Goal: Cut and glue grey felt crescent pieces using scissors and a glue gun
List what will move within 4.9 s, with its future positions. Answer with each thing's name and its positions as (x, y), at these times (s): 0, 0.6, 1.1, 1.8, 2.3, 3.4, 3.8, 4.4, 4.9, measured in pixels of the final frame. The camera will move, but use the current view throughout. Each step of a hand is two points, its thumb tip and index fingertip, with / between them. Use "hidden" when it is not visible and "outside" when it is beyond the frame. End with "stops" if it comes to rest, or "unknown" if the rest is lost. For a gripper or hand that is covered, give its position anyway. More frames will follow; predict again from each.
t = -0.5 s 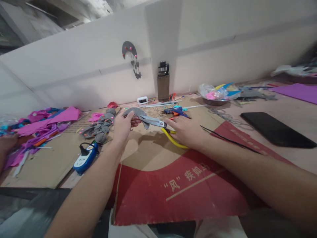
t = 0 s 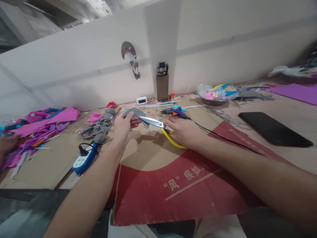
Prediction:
scissors with yellow and red handles: (162, 126) (166, 119) (175, 111) (163, 121) stops
grey felt crescent: (139, 114) (141, 113) (153, 113) (136, 109) (133, 108) stops
left hand: (134, 112)/(134, 115) (136, 111)/(135, 115) (146, 112)/(146, 115) (141, 112)/(139, 113) (137, 111)/(136, 111) stops
right hand: (166, 130)/(164, 123) (167, 126)/(165, 121) (162, 121)/(167, 113) (164, 127)/(162, 117) (166, 127)/(164, 116) (169, 126)/(166, 118) stops

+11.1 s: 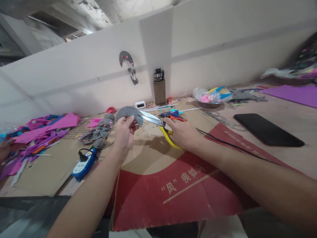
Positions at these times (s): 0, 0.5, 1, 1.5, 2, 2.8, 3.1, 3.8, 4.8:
grey felt crescent: (131, 111) (132, 111) (133, 113) (135, 112) (137, 113) (139, 113) (138, 113) (141, 114) (140, 116)
left hand: (136, 116)/(132, 118) (137, 116)/(133, 117) (137, 117)/(133, 118) (137, 117)/(134, 116) (141, 117)/(138, 117) (143, 117)/(137, 119) (142, 118)/(138, 117) (146, 121)/(143, 118) (144, 122)/(141, 121)
right hand: (167, 131)/(164, 119) (167, 129)/(165, 121) (162, 127)/(163, 124) (159, 131)/(160, 122) (159, 130)/(161, 123) (159, 131)/(160, 125) (159, 131)/(161, 126) (161, 129)/(163, 119) (167, 128)/(165, 116)

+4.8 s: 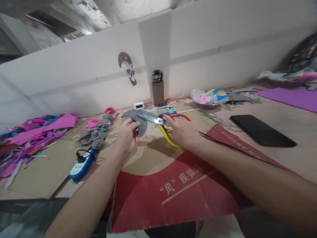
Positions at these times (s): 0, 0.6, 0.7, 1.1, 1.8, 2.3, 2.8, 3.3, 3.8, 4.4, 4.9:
scissors with yellow and red handles: (161, 121) (161, 122) (161, 123) (163, 122) (161, 123) (161, 124) (162, 124) (157, 131) (160, 126) (163, 122) (163, 123)
grey felt crescent: (139, 117) (137, 119) (136, 118) (138, 117) (136, 118) (136, 119) (137, 119) (141, 122) (138, 122) (141, 125) (142, 123)
left hand: (142, 123)/(140, 122) (136, 123)/(134, 121) (135, 122)/(133, 121) (139, 122)/(138, 119) (137, 122)/(135, 119) (137, 123)/(135, 119) (139, 122)/(134, 123) (143, 125)/(141, 115) (140, 125)/(137, 113) (140, 120)/(137, 123) (141, 123)/(137, 124)
right hand: (166, 128)/(164, 117) (166, 128)/(163, 119) (166, 128)/(164, 121) (163, 128)/(164, 122) (166, 130)/(163, 121) (167, 129)/(163, 122) (165, 129)/(165, 124) (155, 138)/(158, 135) (157, 134)/(161, 134) (161, 130)/(159, 123) (168, 130)/(163, 122)

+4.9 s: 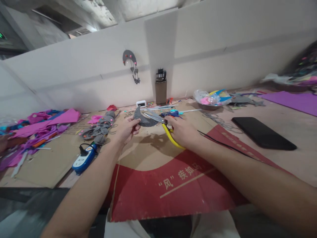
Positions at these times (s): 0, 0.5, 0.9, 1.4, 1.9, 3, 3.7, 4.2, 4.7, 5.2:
grey felt crescent: (143, 120) (141, 119) (141, 119) (142, 119) (141, 119) (138, 123) (139, 123) (138, 125) stops
left hand: (143, 120)/(139, 121) (143, 120)/(139, 119) (144, 120)/(140, 120) (144, 120)/(140, 120) (143, 120)/(139, 120) (136, 114)/(135, 116) (140, 115)/(138, 118) (138, 114)/(137, 116) (141, 117)/(141, 115) (140, 117)/(142, 116)

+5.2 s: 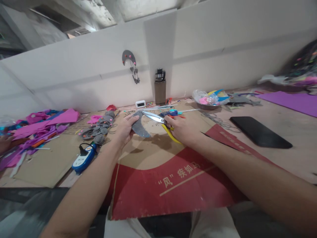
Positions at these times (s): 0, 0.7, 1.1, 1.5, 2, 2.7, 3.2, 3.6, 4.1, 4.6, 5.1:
scissors with yellow and red handles: (163, 121) (163, 122) (162, 124) (162, 126) (163, 121) (162, 124) (162, 129) (162, 126) (164, 126) (161, 130) (160, 132)
grey felt crescent: (137, 125) (135, 125) (133, 124) (134, 123) (134, 121) (133, 123) (132, 125) (130, 124) (132, 123) (132, 126) (129, 128)
left hand: (140, 116)/(142, 115) (141, 117)/(139, 119) (140, 118)/(139, 120) (140, 118)/(138, 121) (141, 119)/(139, 119) (140, 121)/(139, 123) (140, 122)/(138, 125) (137, 121)/(136, 123) (140, 121)/(139, 122) (140, 125)/(137, 127) (138, 126)/(135, 129)
right hand: (169, 125)/(167, 121) (167, 126)/(165, 120) (169, 127)/(165, 123) (168, 129)/(164, 124) (167, 127)/(163, 122) (168, 127)/(165, 123) (168, 130)/(164, 126) (167, 128)/(163, 124) (168, 129)/(165, 123) (169, 131)/(165, 127) (168, 133)/(165, 131)

